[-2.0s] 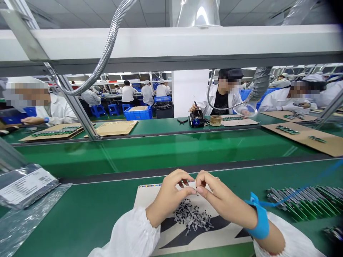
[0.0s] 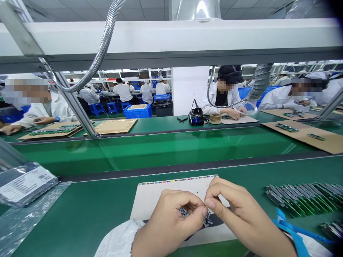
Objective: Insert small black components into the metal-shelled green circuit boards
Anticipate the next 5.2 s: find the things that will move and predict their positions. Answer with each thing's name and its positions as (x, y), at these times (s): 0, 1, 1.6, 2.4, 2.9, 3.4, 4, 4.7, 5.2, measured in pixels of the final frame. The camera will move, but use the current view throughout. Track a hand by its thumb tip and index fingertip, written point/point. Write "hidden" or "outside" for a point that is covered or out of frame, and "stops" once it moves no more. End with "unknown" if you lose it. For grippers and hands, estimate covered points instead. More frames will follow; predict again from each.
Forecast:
small black component with pale sleeve: (207, 208) (208, 214) (210, 211) (207, 211) (203, 194) (205, 197) (200, 191) hidden hidden
left hand: (204, 207)/(206, 222) (202, 218)/(210, 229) (212, 216)/(214, 233) (202, 217)/(209, 230) (206, 196)/(207, 207) (207, 202)/(210, 214) (199, 189)/(199, 201) (171, 168)/(169, 174) (171, 168)/(170, 175)
right hand: (206, 195)/(213, 213) (220, 186)/(226, 207) (209, 199)/(217, 216) (214, 200)/(220, 220) (218, 182)/(219, 196) (206, 189)/(207, 206) (201, 178)/(206, 189) (195, 186)/(200, 189) (196, 179)/(200, 182)

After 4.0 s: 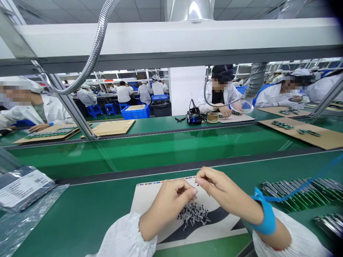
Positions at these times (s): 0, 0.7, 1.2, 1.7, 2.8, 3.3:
left hand: (196, 188)/(196, 199) (169, 168)/(167, 174) stops
right hand: (198, 177)/(202, 188) (193, 185)/(198, 188) (193, 178)/(198, 181) (191, 190)/(195, 190) (197, 164)/(197, 166) (202, 160)/(200, 161)

